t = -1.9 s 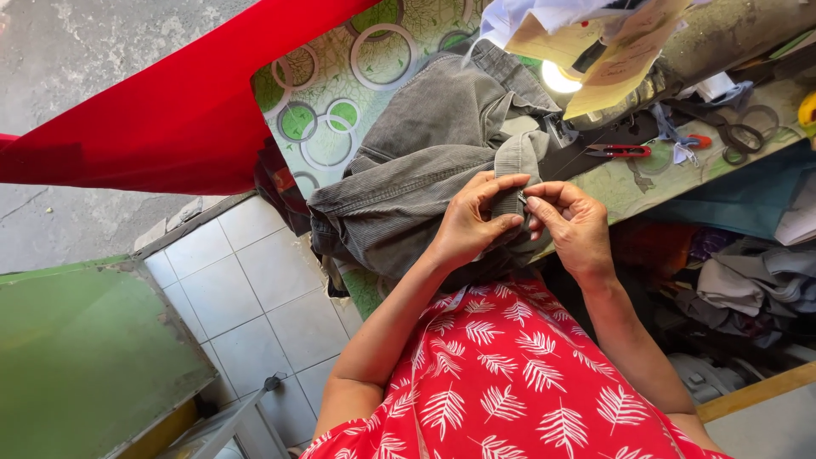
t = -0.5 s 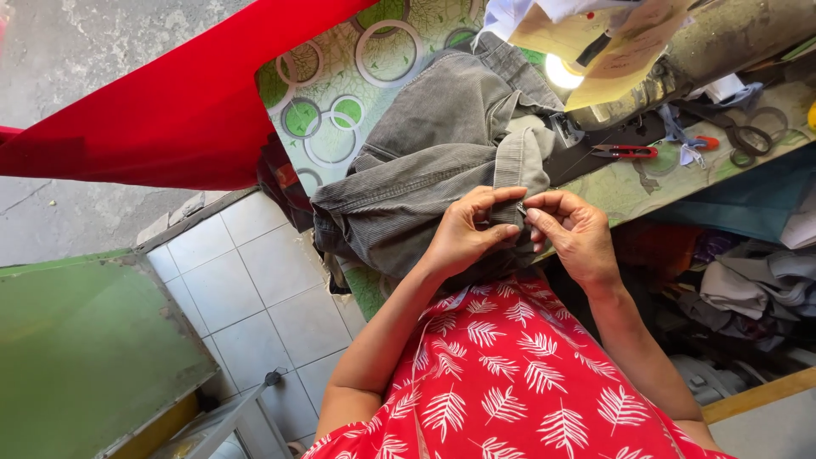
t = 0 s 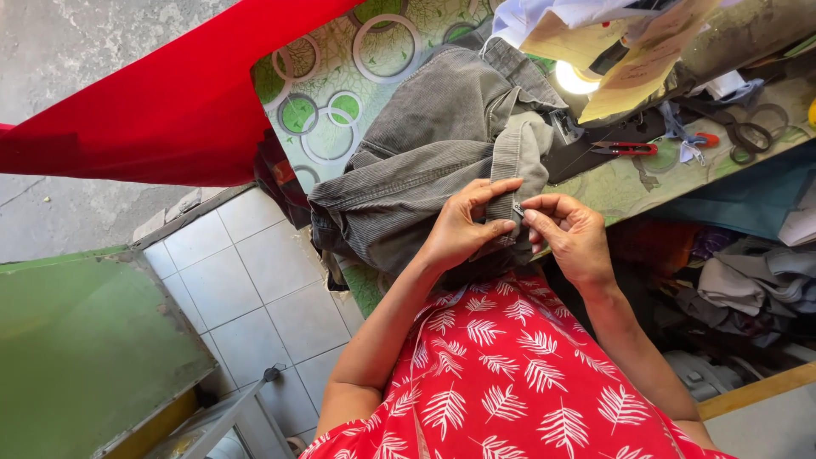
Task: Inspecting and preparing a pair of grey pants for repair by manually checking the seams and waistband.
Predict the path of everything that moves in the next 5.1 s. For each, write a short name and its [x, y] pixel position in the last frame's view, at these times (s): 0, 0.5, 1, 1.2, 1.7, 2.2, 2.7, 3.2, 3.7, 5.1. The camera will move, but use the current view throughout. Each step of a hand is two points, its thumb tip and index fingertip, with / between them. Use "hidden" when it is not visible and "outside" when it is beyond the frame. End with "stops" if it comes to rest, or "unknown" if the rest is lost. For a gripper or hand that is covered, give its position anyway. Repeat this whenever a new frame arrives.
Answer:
small razor blade: [519, 210] [515, 217] [514, 222] [513, 222] [510, 223] [523, 216] [519, 228] [540, 215] hidden [543, 222]
left hand: [515, 225]/[517, 178] [516, 240]/[517, 177] [513, 242]/[513, 172] [513, 243]/[515, 172] [510, 239]/[512, 198] [523, 235]/[525, 190] [517, 236]/[517, 190] [511, 218]/[527, 208] [503, 226]/[501, 219] [509, 219]/[505, 225]
right hand: [528, 215]/[527, 206] [523, 218]/[522, 210] [524, 227]/[522, 218] [522, 224]/[520, 215] [521, 225]/[518, 216] [530, 218]/[531, 209] [529, 232]/[527, 221] [555, 229]/[542, 224] [510, 226]/[514, 238] [551, 232]/[552, 224]

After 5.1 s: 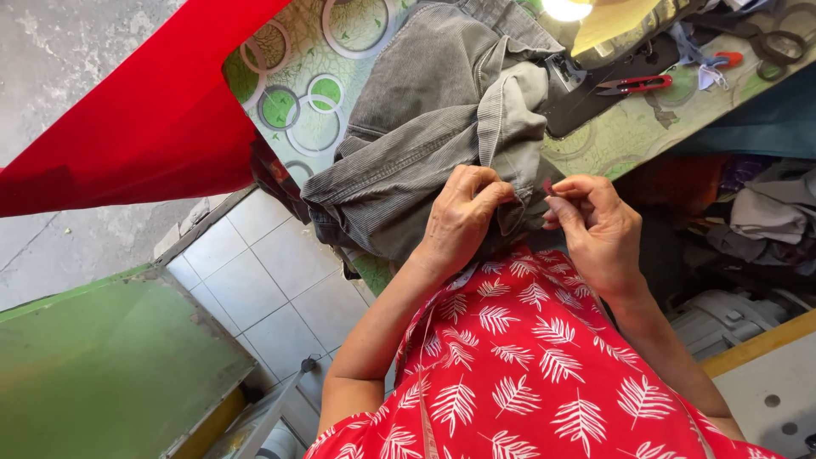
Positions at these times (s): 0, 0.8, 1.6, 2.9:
small razor blade: [547, 187] [521, 196] [511, 202] hidden
left hand: [509, 191]/[506, 197] [497, 190]/[510, 197] [486, 195]/[501, 204] [506, 198]/[506, 198]
right hand: [557, 197]/[557, 188] [528, 202]/[528, 195] [519, 205]/[516, 202] [523, 182]/[523, 186]

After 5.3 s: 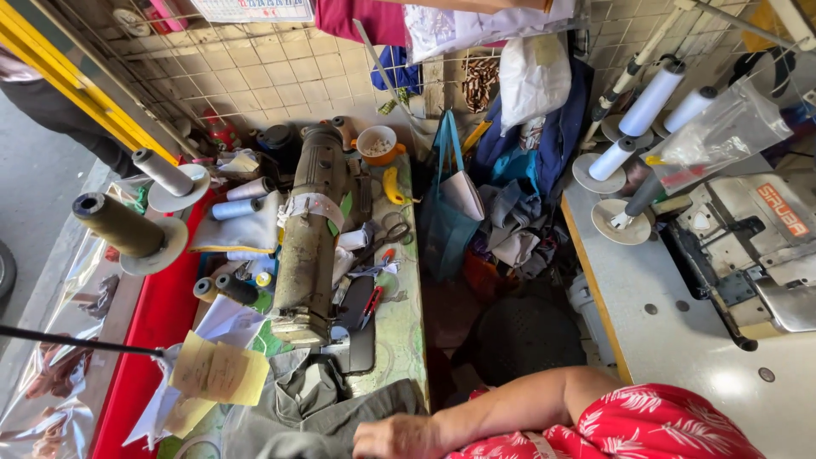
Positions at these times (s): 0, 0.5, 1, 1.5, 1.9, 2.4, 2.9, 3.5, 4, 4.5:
grey corduroy pants: [319, 414] [293, 447] outside outside outside outside outside outside stops
right hand: outside/[368, 457] [360, 413]/[340, 394] [347, 420]/[335, 418] outside outside/[312, 457] outside outside outside outside outside

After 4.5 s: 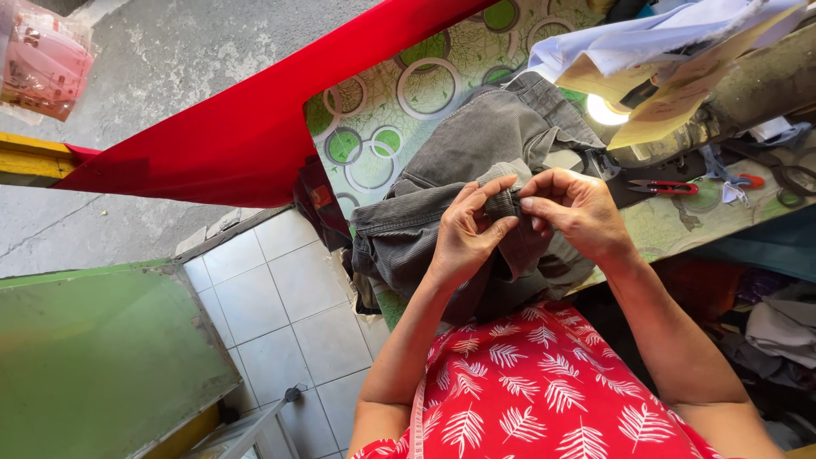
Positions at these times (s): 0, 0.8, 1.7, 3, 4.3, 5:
small razor blade: [516, 199] [521, 208] [515, 209] [528, 206] stops
left hand: [517, 217]/[509, 176] [522, 221]/[515, 177] [516, 221]/[494, 191] [527, 221]/[518, 173] [522, 223]/[516, 183] [528, 228]/[520, 178]

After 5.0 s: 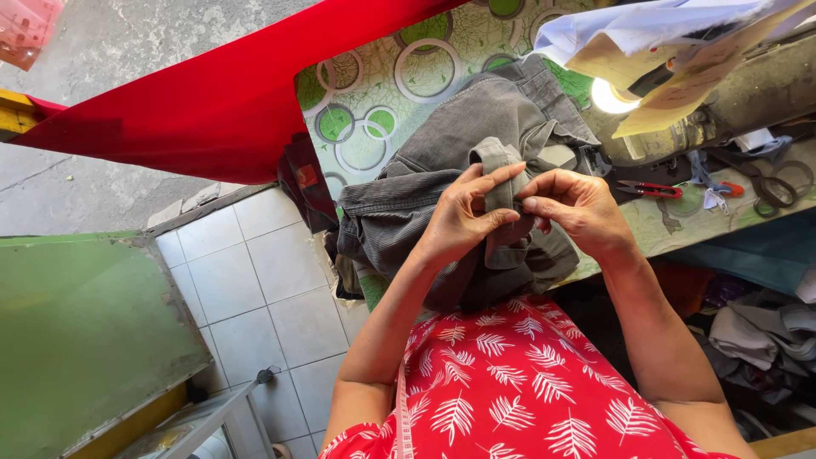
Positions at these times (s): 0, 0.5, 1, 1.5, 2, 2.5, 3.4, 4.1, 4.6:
grey corduroy pants: [462, 189] [455, 192] [451, 193] [449, 194] [450, 193] [453, 193] [464, 197] [464, 209] [459, 209]
small razor blade: [519, 200] [497, 174] [510, 178] [513, 182] [515, 183] [517, 196] hidden [585, 226] [504, 267]
left hand: [522, 217]/[518, 166] [498, 188]/[494, 159] [508, 199]/[500, 154] [507, 198]/[499, 154] [510, 198]/[505, 153] [508, 197]/[502, 147] [463, 200]/[467, 191] [509, 155]/[497, 136] [494, 155]/[485, 131]
right hand: [524, 202]/[526, 192] [503, 173]/[504, 162] [514, 181]/[516, 170] [520, 184]/[522, 173] [522, 186]/[524, 176] [523, 197]/[524, 186] [528, 185]/[527, 177] [568, 243]/[570, 239] [515, 266]/[504, 257]

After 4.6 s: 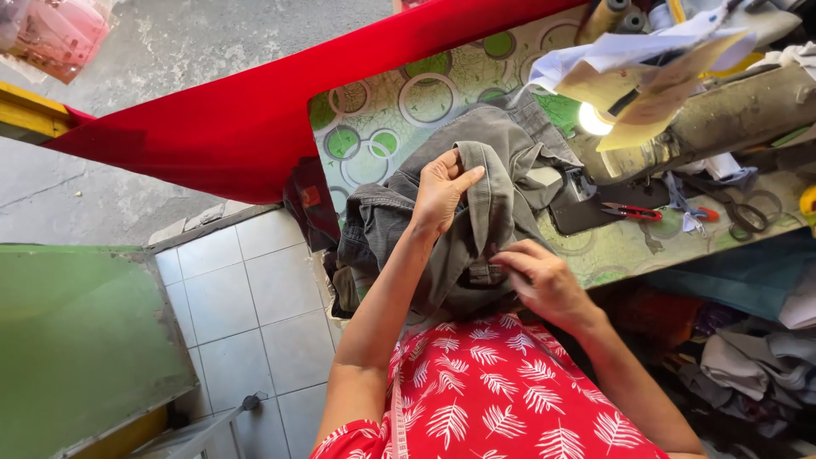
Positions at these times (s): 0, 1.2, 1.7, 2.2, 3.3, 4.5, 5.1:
grey corduroy pants: [454, 214] [446, 205] stops
small razor blade: [495, 266] [491, 151] [498, 160] [502, 166] [498, 173] [495, 184] [500, 190]
left hand: [486, 167]/[478, 146] [495, 177]/[476, 138] [497, 180]/[480, 142] [498, 181]/[482, 144] [493, 183]/[486, 147] [497, 202]/[486, 173] [497, 205]/[491, 166]
right hand: [505, 266]/[494, 258] [494, 154]/[501, 148] [502, 163]/[508, 155] [505, 168]/[511, 159] [501, 173]/[506, 166] [500, 188]/[504, 180] [504, 195]/[507, 186]

